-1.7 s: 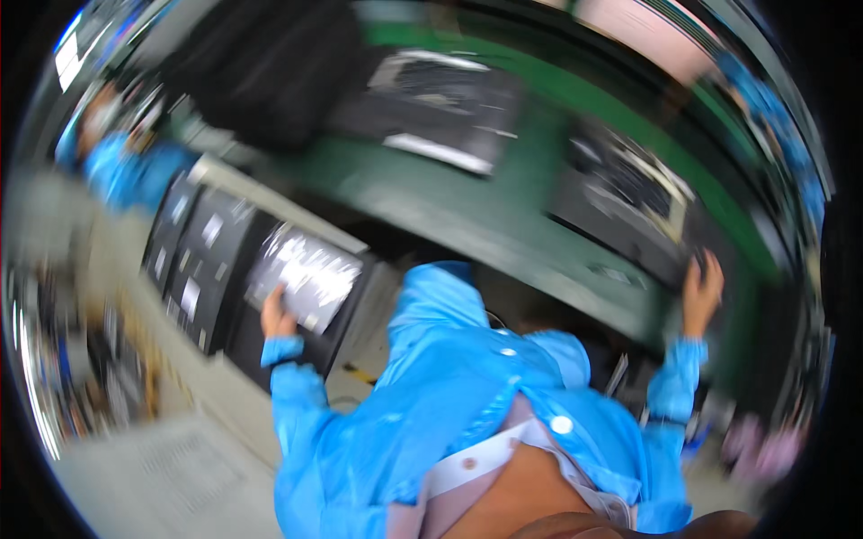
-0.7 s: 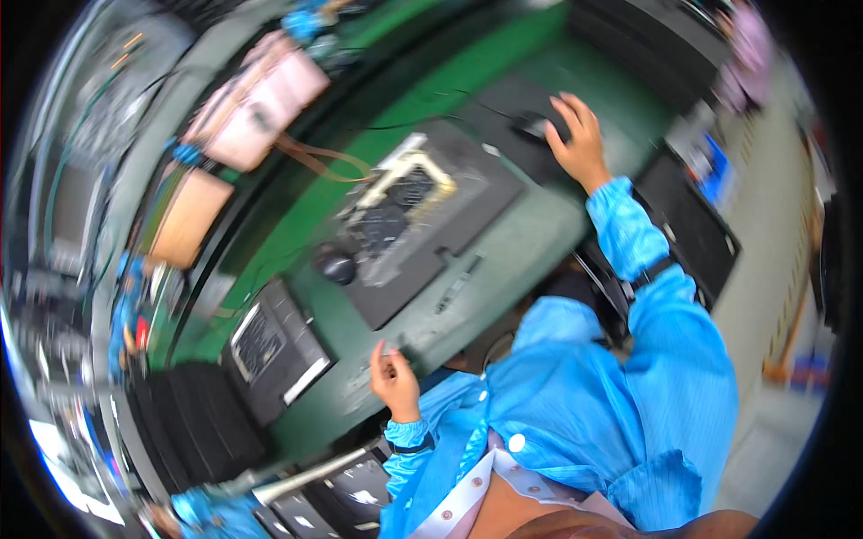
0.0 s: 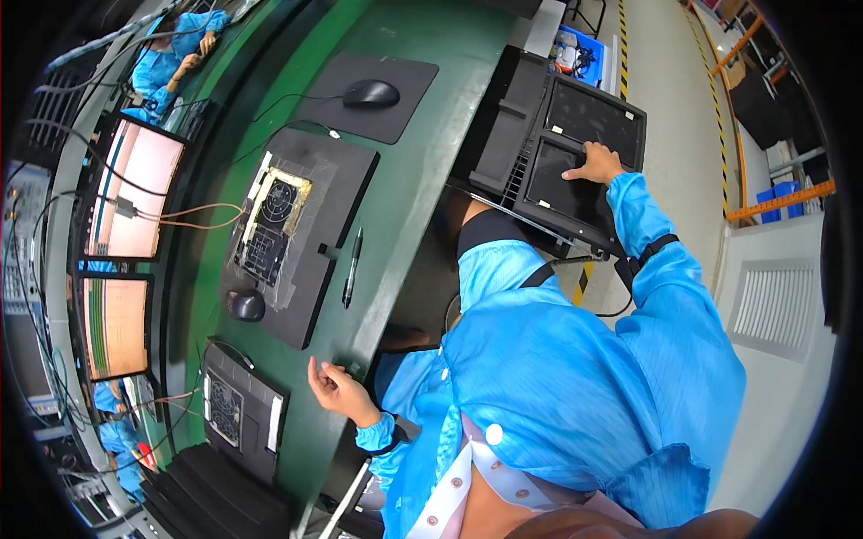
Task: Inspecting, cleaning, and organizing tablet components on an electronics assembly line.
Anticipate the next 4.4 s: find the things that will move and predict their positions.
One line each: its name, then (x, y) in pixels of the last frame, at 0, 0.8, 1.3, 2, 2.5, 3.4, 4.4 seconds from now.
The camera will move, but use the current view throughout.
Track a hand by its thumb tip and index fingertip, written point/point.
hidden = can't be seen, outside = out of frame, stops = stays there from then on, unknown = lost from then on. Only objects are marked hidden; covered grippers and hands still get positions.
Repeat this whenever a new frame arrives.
dark tablet in protective film: (569, 182) (376, 287) (319, 423) (361, 381) (361, 382) (286, 242) (271, 224)
black cable with white plug: (313, 125) (307, 126) (304, 126) (245, 337) (233, 365) (234, 174) (234, 174)
left hand: (323, 364)/(311, 357) (435, 339)/(401, 301) (325, 450)/(324, 440) (355, 415)/(361, 411) (353, 411)/(364, 420) (280, 313)/(241, 313) (317, 258)/(270, 261)
right hand: (567, 178)/(586, 151) (416, 216)/(419, 209) (320, 129)/(334, 120) (302, 331)/(302, 337) (304, 348)/(310, 355) (325, 158)/(321, 166) (350, 187)/(329, 166)

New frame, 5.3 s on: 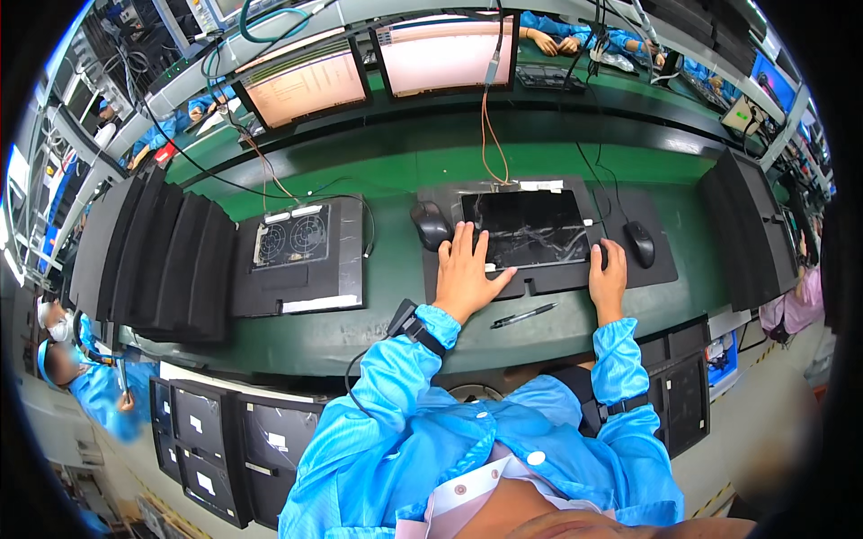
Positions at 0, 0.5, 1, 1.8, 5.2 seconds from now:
left hand: (511, 270)/(483, 232) (508, 268)/(482, 230) (508, 269)/(480, 231) (515, 270)/(489, 232) (434, 333)/(420, 347)

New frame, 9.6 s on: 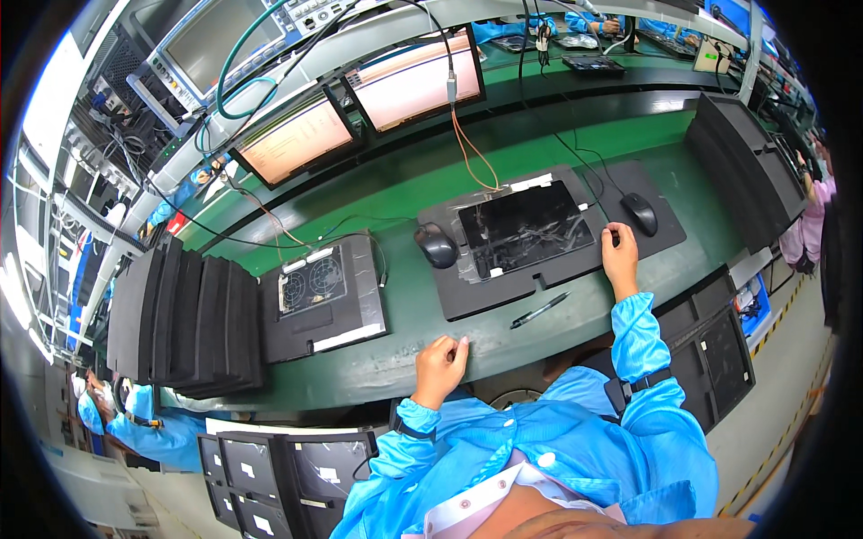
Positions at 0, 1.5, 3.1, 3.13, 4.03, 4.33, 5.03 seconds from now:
right hand: (607, 230)/(609, 227) (611, 227)/(613, 224) (606, 231)/(608, 229) (606, 231)/(608, 229) (604, 231)/(610, 226) (593, 227)/(604, 222) (609, 213)/(621, 209)

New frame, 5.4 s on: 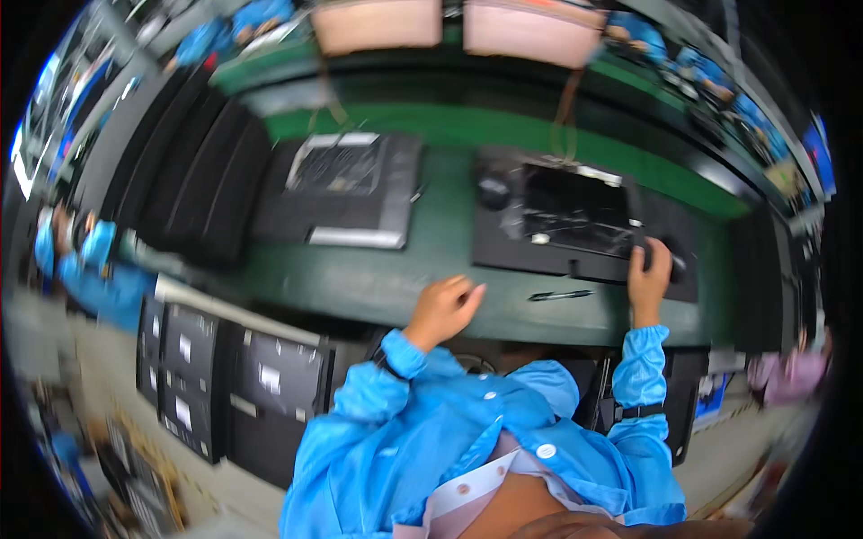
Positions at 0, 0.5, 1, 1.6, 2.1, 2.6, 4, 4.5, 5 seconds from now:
dark tablet in protective film: (577, 210) (577, 210) (596, 209) (600, 213) (259, 426) (271, 451) hidden (281, 441) (281, 441)
dark tablet in protective film: hidden hidden hidden hidden hidden hidden (530, 239) (431, 260) (456, 246)
black cable with white plug: (658, 219) (658, 219) (627, 226) (626, 212) (622, 227) (619, 239) (619, 239) (619, 239) (614, 266)
left hand: (482, 289)/(464, 300) (508, 310)/(495, 310) (583, 265)/(587, 228) (567, 238)/(598, 218) (246, 435)/(245, 424) (239, 443)/(214, 453) (522, 264)/(526, 250) (397, 289)/(394, 265) (410, 275)/(424, 254)
right hand: (639, 249)/(648, 240) (632, 245)/(632, 230) (636, 238)/(636, 223) (646, 234)/(647, 216) (638, 256)/(640, 236) (686, 312)/(693, 305) (657, 278)/(675, 262) (663, 258)/(674, 245) (623, 272)/(624, 262)

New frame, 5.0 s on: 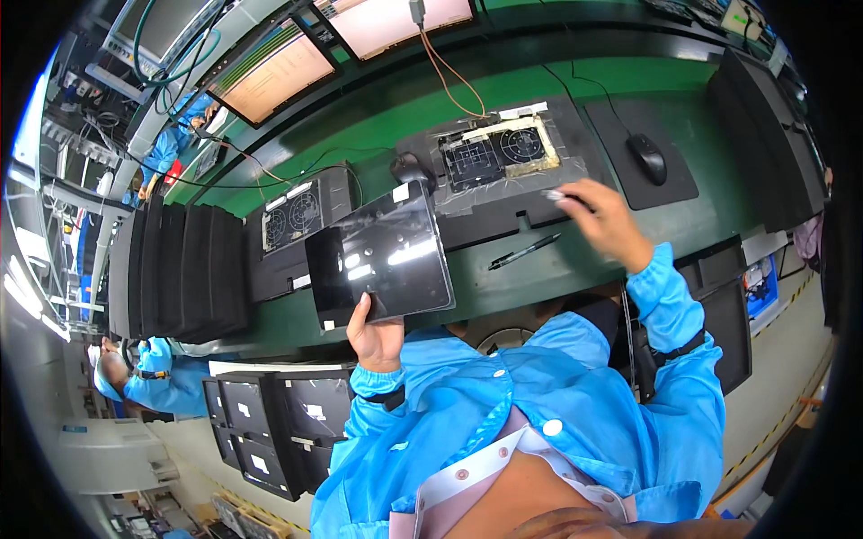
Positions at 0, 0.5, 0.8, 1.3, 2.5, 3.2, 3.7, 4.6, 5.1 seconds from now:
dark tablet in protective film: (379, 259) (388, 258) (402, 259) (495, 192) (512, 164) (495, 157) stops
black cable with white plug: (577, 195) (493, 245) (547, 195) (588, 137) (588, 137) hidden hidden hidden hidden
black pen: (525, 251) (525, 251) (525, 251) (525, 251) (525, 251) (523, 257) (352, 380) (334, 437) (350, 463)
left hand: (360, 296)/(367, 274) (369, 297)/(374, 277) (387, 296)/(396, 276) (511, 229)/(523, 221) (489, 218)/(449, 172) (430, 277)/(412, 258) (351, 484)/(344, 500) (353, 480)/(349, 492) (352, 479)/(348, 491)
right hand: (564, 204)/(562, 193) (484, 254)/(481, 239) (503, 263)/(497, 250) (606, 187)/(596, 175) (577, 197)/(578, 161) (555, 252)/(542, 233) (347, 398)/(346, 394) (331, 448)/(328, 446) (346, 473)/(344, 472)

